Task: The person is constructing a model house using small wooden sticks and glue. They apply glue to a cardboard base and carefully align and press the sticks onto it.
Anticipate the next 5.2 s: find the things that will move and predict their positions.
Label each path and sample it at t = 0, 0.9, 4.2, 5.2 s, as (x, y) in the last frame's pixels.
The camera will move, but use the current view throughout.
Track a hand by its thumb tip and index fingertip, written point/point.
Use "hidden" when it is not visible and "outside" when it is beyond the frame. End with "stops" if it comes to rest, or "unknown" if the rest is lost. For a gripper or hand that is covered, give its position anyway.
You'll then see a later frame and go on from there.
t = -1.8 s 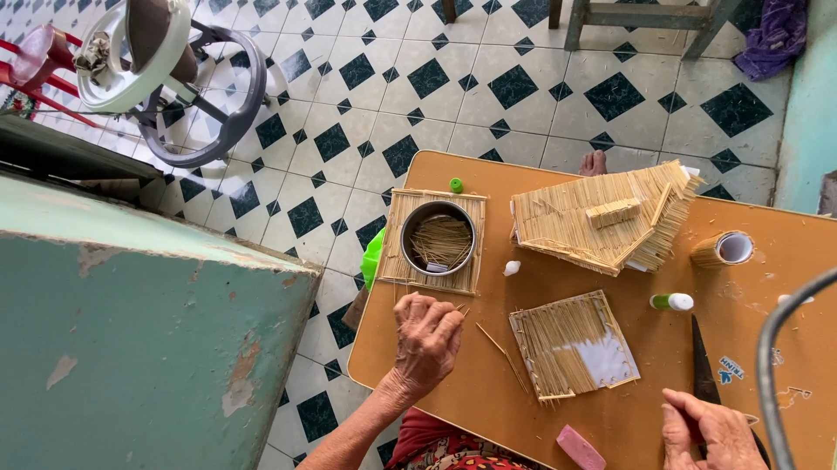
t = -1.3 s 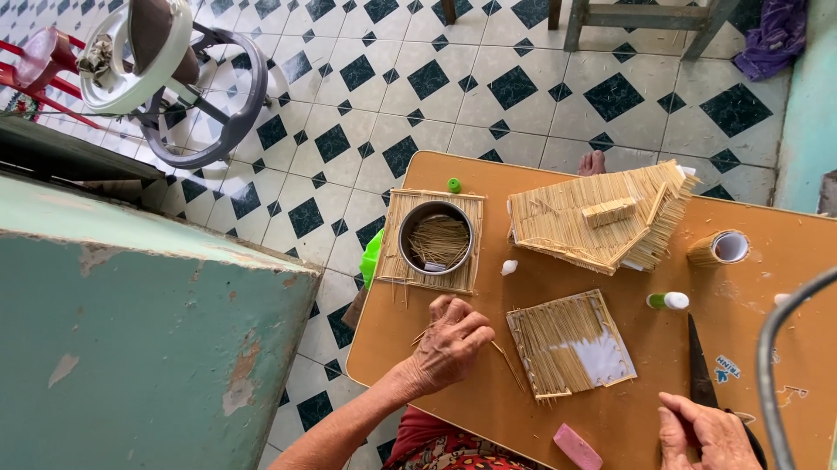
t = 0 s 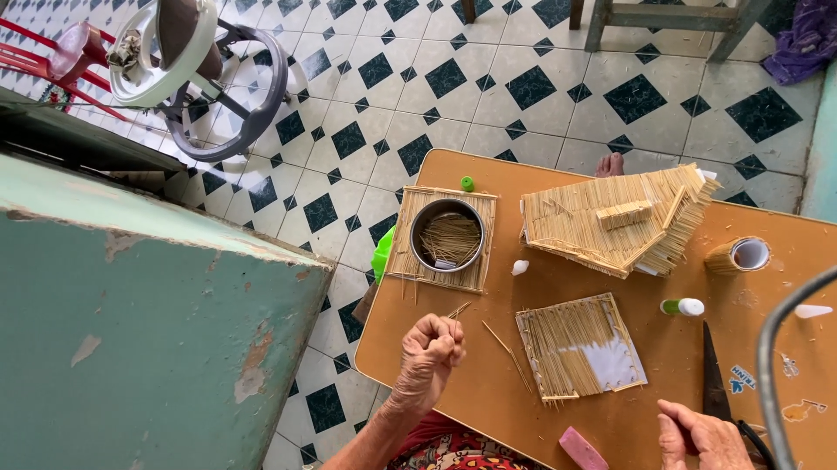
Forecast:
thin wooden stick: hidden hidden (466, 319) (617, 438)
left hand: (457, 339)/(446, 342) (599, 459)/(601, 459) (460, 318)/(457, 321) (615, 444)/(619, 440)
right hand: (666, 421)/(662, 400) (593, 466)/(592, 468) unknown

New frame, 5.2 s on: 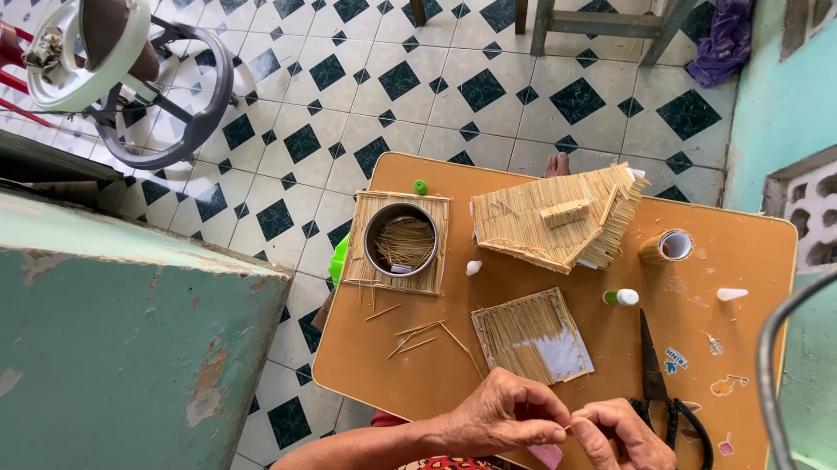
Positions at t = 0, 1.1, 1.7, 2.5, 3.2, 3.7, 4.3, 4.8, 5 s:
black scissors: (655, 389) (657, 395) (748, 427) (619, 412) (614, 414) (616, 412) (622, 413) (649, 427) (700, 419)
thin wooden stick: (568, 427) (543, 380) (547, 366) (597, 366) (586, 372) (588, 372) (596, 371) (622, 391) (601, 366)
left hand: (566, 434)/(569, 429) (546, 370)/(544, 362) (541, 362)/(548, 357) (587, 375)/(602, 365) (584, 374)/(591, 370) (583, 368)/(598, 368) (590, 371)/(604, 371) (608, 389)/(624, 387) (591, 372)/(600, 368)
right hand: (578, 413)/(576, 419) (653, 452)/(674, 433) (704, 449)/(679, 465) outside/(619, 426) (590, 469)/(625, 425) (587, 461)/(628, 424) (595, 455)/(628, 436) (618, 449)/(642, 449) (658, 442)/(675, 452)

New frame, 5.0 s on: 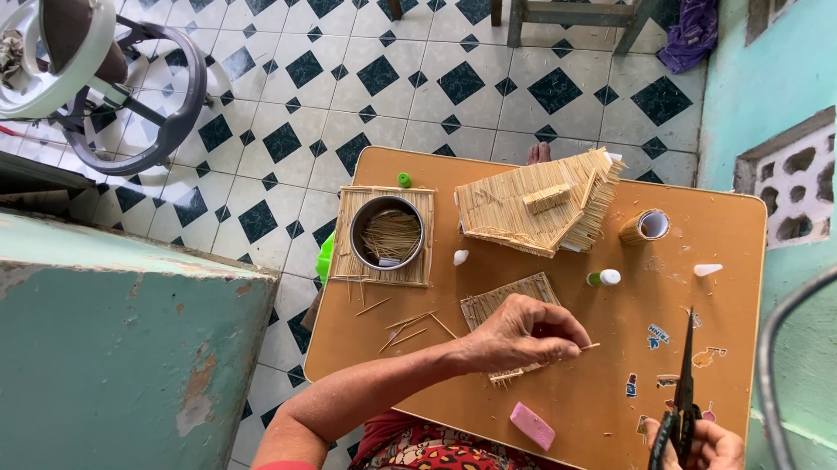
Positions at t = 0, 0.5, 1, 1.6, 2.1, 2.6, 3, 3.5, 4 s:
black scissors: (684, 394) (654, 391) (655, 381) stops
thin wooden stick: (588, 347) (572, 332) (575, 357) (580, 389) (578, 382) (549, 379) (542, 364) (537, 353) (536, 352)
left hand: (580, 353)/(587, 349) (566, 338)/(570, 338) (535, 338)/(538, 351) (566, 361)/(572, 370) (571, 357)/(577, 367) (524, 358)/(531, 344) (528, 406)/(517, 354) (519, 423)/(502, 337) (523, 421)/(507, 341)
right hand: (646, 419)/(661, 428) (625, 419)/(664, 414) (632, 410)/(678, 412) (585, 409)/(592, 395) (580, 381)/(581, 394) (564, 401)/(562, 406) (554, 377)/(558, 383) (549, 371)/(556, 374) (547, 369)/(554, 369)

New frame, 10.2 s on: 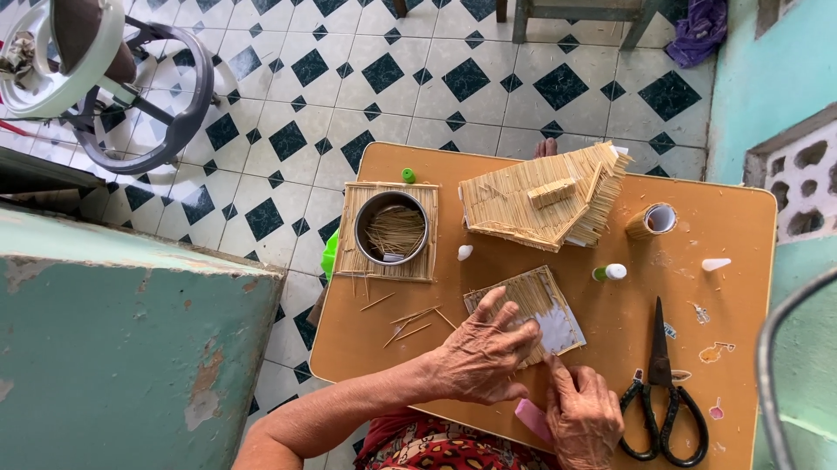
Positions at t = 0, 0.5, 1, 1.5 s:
right hand: (554, 375)/(550, 349) (554, 377)/(552, 350) (523, 385)/(547, 346) (515, 393)/(547, 347)

